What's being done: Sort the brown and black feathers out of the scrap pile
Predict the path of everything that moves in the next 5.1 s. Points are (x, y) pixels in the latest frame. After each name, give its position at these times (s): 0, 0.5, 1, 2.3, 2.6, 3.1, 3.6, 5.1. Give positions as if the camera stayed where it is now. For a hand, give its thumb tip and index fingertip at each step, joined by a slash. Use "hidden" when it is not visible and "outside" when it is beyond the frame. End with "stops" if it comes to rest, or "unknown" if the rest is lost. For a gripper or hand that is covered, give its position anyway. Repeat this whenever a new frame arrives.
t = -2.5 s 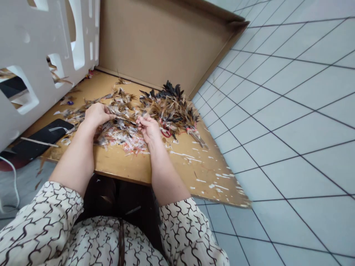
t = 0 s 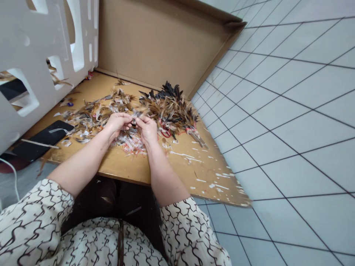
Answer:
small bunch of brown feathers: (136, 115) (137, 115) (137, 115) (138, 115) (141, 116) (144, 114) (142, 115) (132, 121)
left hand: (134, 119)/(132, 119) (134, 121)/(134, 119) (134, 119)/(133, 119) (139, 121)/(135, 122) (140, 122)/(136, 123) (116, 114)/(116, 114) (117, 124)/(120, 124) (127, 120)/(126, 117)
right hand: (133, 118)/(136, 118) (134, 118)/(135, 120) (135, 116)/(139, 119) (133, 117)/(136, 121) (135, 116)/(137, 118) (139, 116)/(142, 118) (135, 117)/(138, 118) (132, 124)/(131, 127)

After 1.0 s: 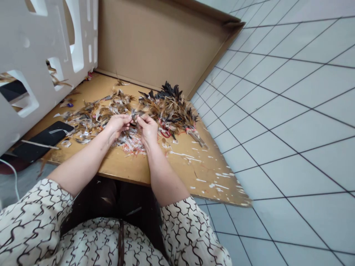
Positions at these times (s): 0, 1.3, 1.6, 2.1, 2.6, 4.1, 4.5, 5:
small bunch of brown feathers: (136, 115) (138, 115) (140, 116) (144, 114) (142, 116) (131, 122) (143, 115) (142, 115)
left hand: (134, 119)/(132, 119) (139, 121)/(134, 123) (140, 122)/(135, 123) (116, 114)/(115, 115) (117, 124)/(120, 124) (127, 120)/(126, 117) (111, 109)/(110, 108) (107, 121)/(102, 119)
right hand: (135, 117)/(138, 120) (132, 117)/(135, 121) (135, 117)/(137, 119) (139, 116)/(142, 118) (135, 117)/(138, 118) (132, 124)/(131, 127) (141, 118)/(141, 121) (139, 119)/(139, 121)

